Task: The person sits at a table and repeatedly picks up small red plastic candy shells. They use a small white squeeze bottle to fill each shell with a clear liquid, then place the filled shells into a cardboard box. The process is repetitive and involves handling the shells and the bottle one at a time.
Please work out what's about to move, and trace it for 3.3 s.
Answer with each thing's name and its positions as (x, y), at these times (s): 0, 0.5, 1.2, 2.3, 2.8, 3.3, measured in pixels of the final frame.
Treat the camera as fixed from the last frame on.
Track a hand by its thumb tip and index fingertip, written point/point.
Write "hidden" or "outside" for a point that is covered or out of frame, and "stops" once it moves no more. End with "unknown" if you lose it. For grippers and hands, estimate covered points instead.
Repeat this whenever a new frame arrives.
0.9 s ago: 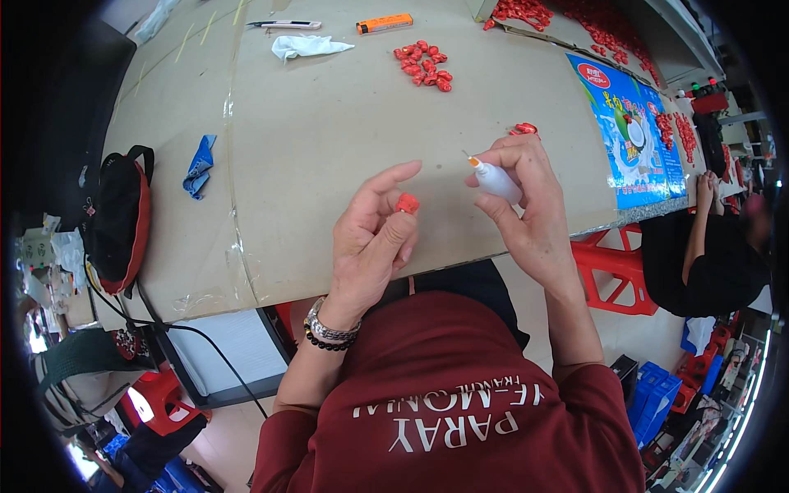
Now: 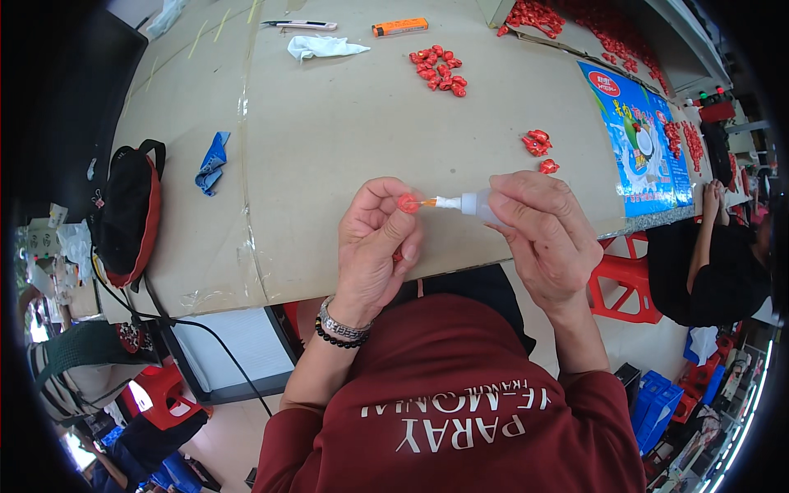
right hand: (502, 217)/(501, 198) (499, 226)/(499, 199) (501, 236)/(500, 205) stops

